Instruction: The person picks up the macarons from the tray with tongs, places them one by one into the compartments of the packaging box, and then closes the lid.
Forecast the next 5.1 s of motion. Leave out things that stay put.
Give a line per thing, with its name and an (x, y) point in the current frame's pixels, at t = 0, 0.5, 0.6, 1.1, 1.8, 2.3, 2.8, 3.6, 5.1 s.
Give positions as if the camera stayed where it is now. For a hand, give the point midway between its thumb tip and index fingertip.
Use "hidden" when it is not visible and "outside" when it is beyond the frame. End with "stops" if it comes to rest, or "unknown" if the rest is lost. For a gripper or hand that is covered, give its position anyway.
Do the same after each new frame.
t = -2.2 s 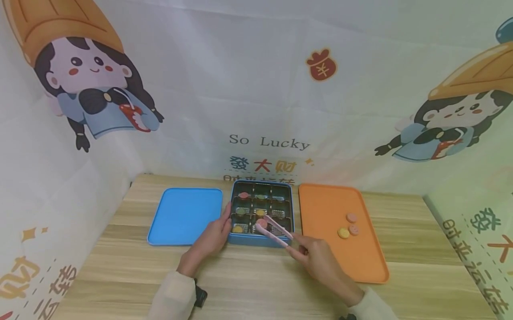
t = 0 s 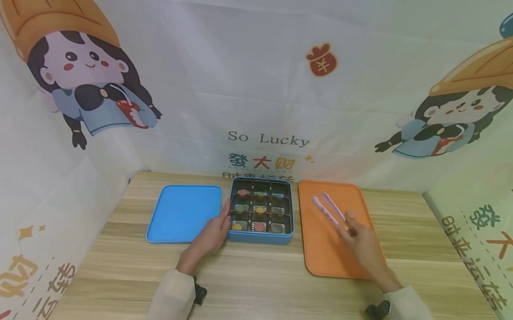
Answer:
pink-tipped tongs: (340, 220) (363, 225) (365, 227) (369, 232) (357, 218) (336, 210) (319, 207) (305, 206) (314, 210)
pink macaron: (350, 213) (350, 213) (350, 213) (352, 213) (339, 200) (319, 192) (302, 188) (284, 188) (276, 193)
right hand: (327, 218) (349, 223) (352, 224) (356, 227) (343, 217) (325, 212) (309, 207) (293, 207) (304, 213)

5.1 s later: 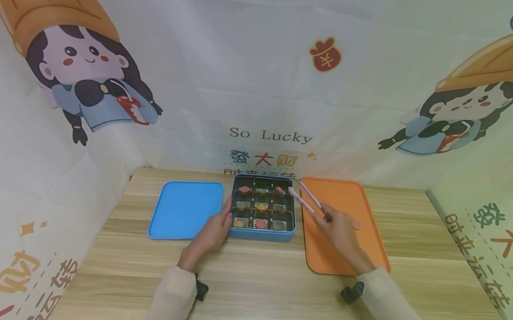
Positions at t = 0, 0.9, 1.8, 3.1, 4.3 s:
pink-tipped tongs: (316, 208) (352, 229) (365, 244) (337, 229) (309, 218)
yellow macaron: (345, 227) (345, 227) (344, 227) (315, 210) (287, 200)
right hand: (305, 210) (338, 225) (351, 244) (325, 229) (298, 215)

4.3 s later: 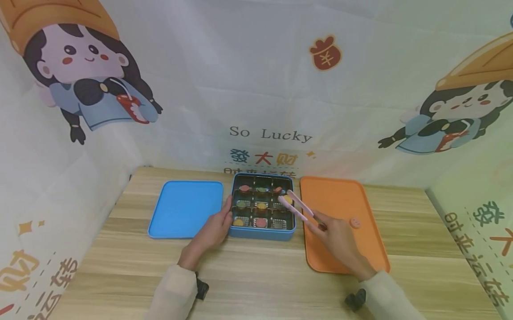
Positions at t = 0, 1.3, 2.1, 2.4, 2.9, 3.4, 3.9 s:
pink-tipped tongs: (309, 217) (304, 218) (340, 221) (355, 226) (376, 236) stops
yellow macaron: (287, 199) (281, 208) stops
right hand: (298, 214) (294, 214) (328, 219) (341, 225) (360, 233) stops

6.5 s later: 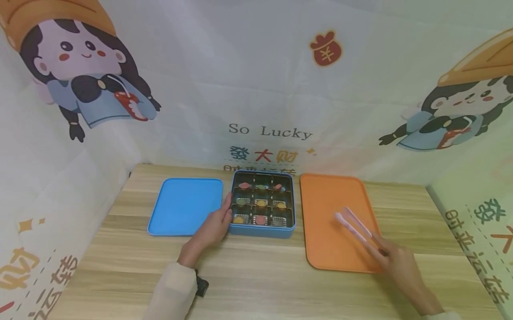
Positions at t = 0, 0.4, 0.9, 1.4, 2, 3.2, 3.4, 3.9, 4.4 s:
pink-tipped tongs: (367, 236) (346, 224) (320, 221) (309, 228) (308, 229) (326, 222) (332, 223) (338, 228) (340, 239)
pink macaron: (343, 215) (322, 204) (295, 203) (283, 212) (282, 215) (280, 223) stops
right hand: (355, 236) (335, 223) (311, 220) (301, 224) (299, 224) (315, 219) (319, 221) (325, 225) (330, 240)

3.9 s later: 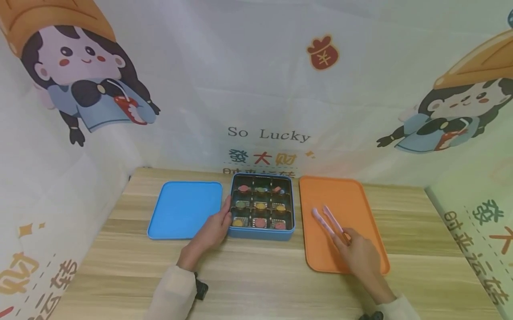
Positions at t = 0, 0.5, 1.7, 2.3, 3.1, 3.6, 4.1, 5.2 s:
pink-tipped tongs: (337, 230) (339, 241) (339, 246) stops
left hand: (227, 200) (227, 200) (175, 196) (160, 198) (159, 200) (159, 201) (160, 202) (150, 194)
right hand: (325, 227) (330, 242) (272, 204) (224, 208) (202, 209) (202, 214) (199, 219) (201, 213)

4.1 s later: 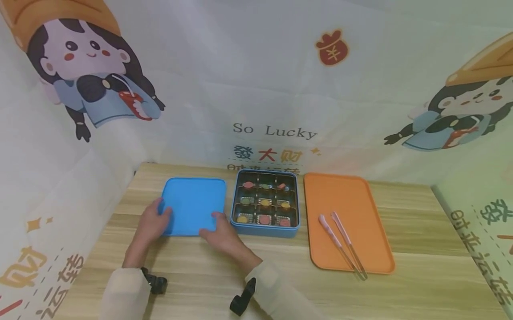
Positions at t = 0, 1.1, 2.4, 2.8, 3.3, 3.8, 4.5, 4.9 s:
blue box lid: (192, 206) (188, 203) (208, 197) (215, 197) (225, 196) (236, 196) (247, 192) (250, 185)
left hand: (165, 198) (155, 191) (174, 184) (181, 184) (191, 183) (202, 183) (211, 181) (211, 176)
right hand: (204, 216) (206, 209) (234, 200) (244, 193) (252, 193) (263, 197) (275, 186) (279, 181)

